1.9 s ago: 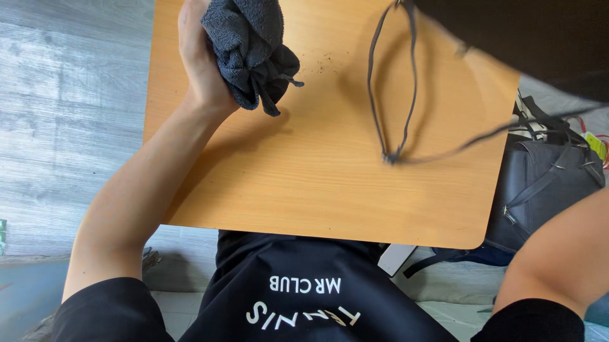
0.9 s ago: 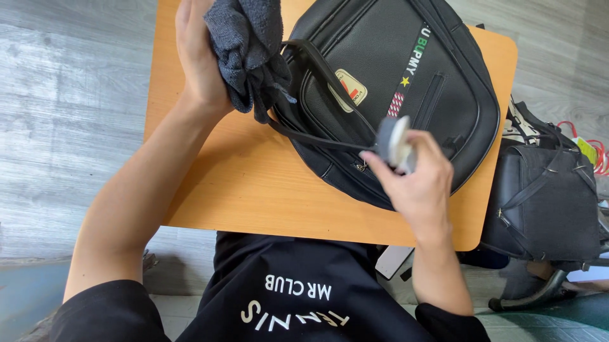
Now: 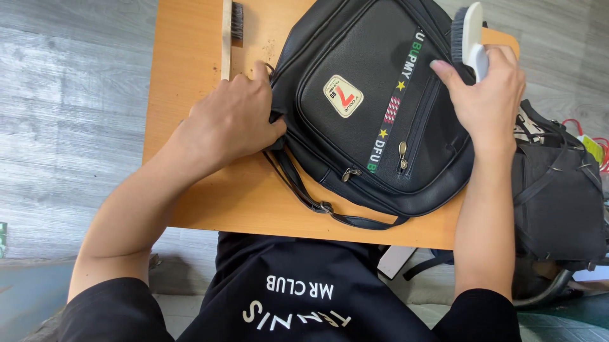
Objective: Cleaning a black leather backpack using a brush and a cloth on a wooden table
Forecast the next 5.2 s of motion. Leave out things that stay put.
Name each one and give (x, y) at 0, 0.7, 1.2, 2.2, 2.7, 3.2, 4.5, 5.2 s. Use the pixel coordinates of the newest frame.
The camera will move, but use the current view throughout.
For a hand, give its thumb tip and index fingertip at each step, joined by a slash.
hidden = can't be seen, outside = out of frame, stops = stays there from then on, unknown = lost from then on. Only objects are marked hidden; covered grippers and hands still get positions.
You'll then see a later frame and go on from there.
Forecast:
black leather backpack: (381, 103) (376, 100) (377, 108) (376, 122) (372, 123) (375, 121) (377, 122) (380, 125)
dark grey cloth: (273, 138) (259, 149) (244, 165) (293, 87) (290, 86) (295, 87) (295, 90) (299, 91)
white plastic brush: (473, 46) (457, 55) (454, 60) (354, 94) (381, 80) (336, 128) (377, 113) (394, 109)
left hand: (287, 120)/(257, 93) (263, 109)/(245, 106) (260, 135)/(246, 134) (326, 98)/(299, 67) (303, 84)/(297, 77) (305, 91)/(298, 76) (319, 108)/(299, 78) (326, 101)/(292, 69)
right hand: (435, 64)/(476, 71) (439, 61)/(473, 74) (434, 66)/(473, 84) (358, 116)/(345, 90) (384, 95)/(382, 63) (348, 141)/(321, 113) (378, 132)/(375, 99) (398, 124)/(388, 91)

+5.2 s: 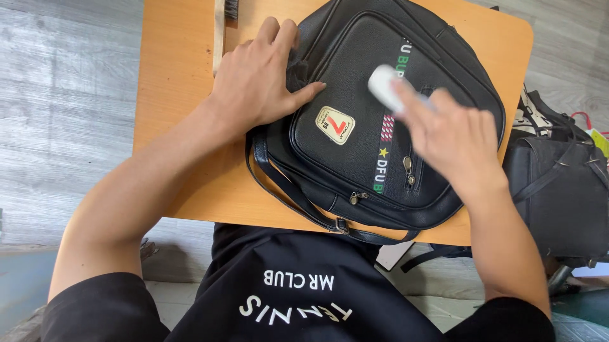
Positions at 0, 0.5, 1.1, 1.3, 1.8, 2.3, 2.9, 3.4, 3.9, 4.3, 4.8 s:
dark grey cloth: (297, 74) (297, 71) (286, 74) (281, 68) (279, 69) (272, 80) (265, 79) (270, 78) (275, 77) (276, 79) (245, 70)
white plastic brush: (398, 95) (398, 106) (404, 77) (404, 78) (404, 81) (399, 90) (396, 93) (398, 96) (396, 95) (396, 108) (390, 132)
left hand: (325, 85)/(289, 50) (329, 76)/(292, 37) (328, 72)/(293, 30) (322, 59)/(295, 25) (317, 48)/(297, 22) (319, 44)/(300, 23) (313, 34)/(298, 24) (307, 32)/(295, 25) (318, 30)/(303, 17) (322, 44)/(319, 17) (94, 135)/(92, 130)
right hand: (401, 112)/(392, 75) (405, 121)/(399, 82) (403, 83)/(413, 51) (406, 82)/(414, 51) (407, 80)/(416, 48) (410, 78)/(416, 48) (409, 77)/(417, 48) (407, 79)/(415, 51) (407, 80)/(416, 51) (423, 104)/(433, 64) (566, 212)/(557, 212)

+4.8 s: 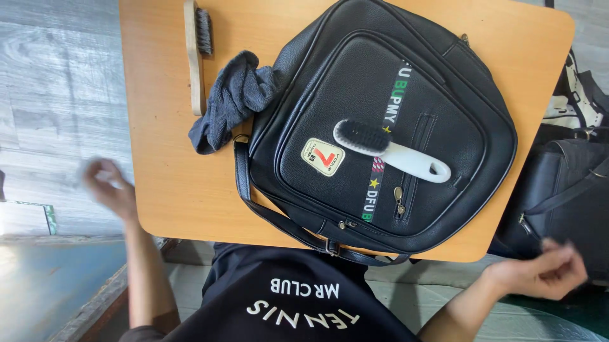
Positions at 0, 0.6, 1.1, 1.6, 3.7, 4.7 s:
dark grey cloth: (233, 99) (233, 99) (233, 99) (233, 99) (303, 81) (314, 84)
white plastic brush: (390, 150) (390, 150) (390, 150) (390, 150) (385, 88) (365, 201)
left hand: (102, 168)/(101, 163) (119, 177)/(108, 171) (134, 199)/(115, 197) (132, 208)/(105, 210) (322, 126)/(322, 104) (322, 129)/(327, 110)
right hand: (571, 254)/(563, 249) (406, 252)/(422, 244) (415, 254)/(426, 245) (424, 249)/(435, 246) (395, 134)/(391, 117) (370, 237)/(349, 212)

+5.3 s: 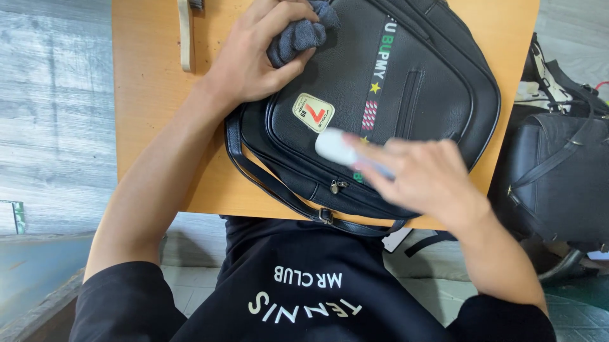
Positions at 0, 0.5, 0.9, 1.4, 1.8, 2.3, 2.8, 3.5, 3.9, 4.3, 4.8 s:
dark grey cloth: (301, 36) (301, 37) (302, 37) (302, 38) (305, 38) (304, 37) (307, 37) (310, 34) (282, 10) stops
white plastic brush: (352, 155) (362, 158) (348, 156) (364, 173) (344, 165) (332, 146) (312, 116) (356, 116) (327, 119) (362, 29) (364, 27)
right hand: (362, 162)/(347, 128) (367, 163)/(347, 139) (357, 167)/(341, 139) (362, 184)/(347, 152) (351, 182)/(338, 148) (333, 159)/(326, 123) (316, 142)/(309, 106) (351, 137)/(349, 102) (325, 137)/(314, 95) (356, 53)/(361, 10) (358, 50)/(362, 8)

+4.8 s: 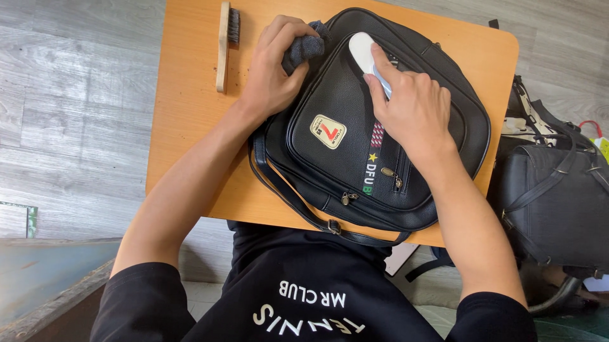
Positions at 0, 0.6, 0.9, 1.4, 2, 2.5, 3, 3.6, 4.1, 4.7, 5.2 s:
white plastic brush: (371, 64) (371, 64) (370, 63) (346, 110) (380, 67) (373, 104) (366, 126) (367, 116) (357, 119) (327, 145) (364, 167)
left hand: (299, 66)/(315, 39) (300, 66)/(315, 39) (299, 66)/(316, 40) (301, 70)/(317, 40) (302, 66)/(317, 41) (303, 67)/(318, 43) (303, 67)/(318, 43) (311, 61)/(316, 29) stops
right hand: (370, 79)/(374, 47) (370, 79)/(375, 46) (370, 78)/(374, 46) (348, 121)/(343, 95) (375, 85)/(382, 51) (377, 120)/(395, 104) (371, 138)/(377, 107) (365, 132)/(368, 100) (357, 136)/(358, 104) (331, 165)/(327, 129) (366, 182)/(366, 144)

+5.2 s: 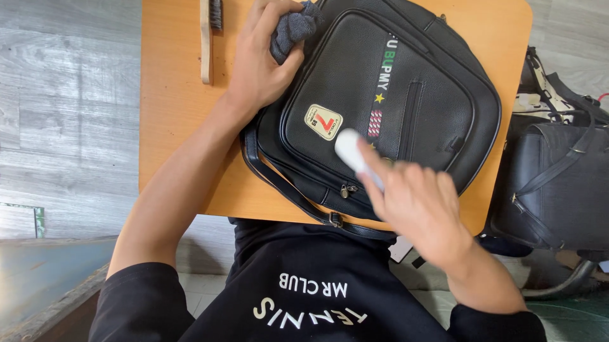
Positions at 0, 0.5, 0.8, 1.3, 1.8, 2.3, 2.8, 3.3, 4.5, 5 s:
dark grey cloth: (294, 30) (292, 31) (294, 33) (294, 33) (296, 35) (310, 55) (296, 112) (274, 114) (275, 117) (307, 115)
white plastic brush: (359, 159) (364, 83) (334, 130) (331, 136) (348, 147) (386, 143) (406, 78) (408, 77) (408, 80) (413, 74)
left hand: (297, 47)/(300, 13) (296, 48)/(299, 13) (298, 48)/(301, 14) (298, 50)/(299, 15) (304, 50)/(304, 16) (328, 73)/(321, 39) (344, 140)/(348, 138) (318, 171)/(318, 162) (328, 166)/(326, 155) (359, 172)/(361, 160)
right hand: (361, 175)/(361, 135) (363, 107)/(371, 65) (340, 143)/(334, 103) (333, 150)/(322, 111) (348, 158)/(339, 120) (390, 155)/(389, 117) (400, 95)/(413, 59) (401, 92)/(417, 57) (404, 94)/(418, 60) (410, 92)/(421, 58)

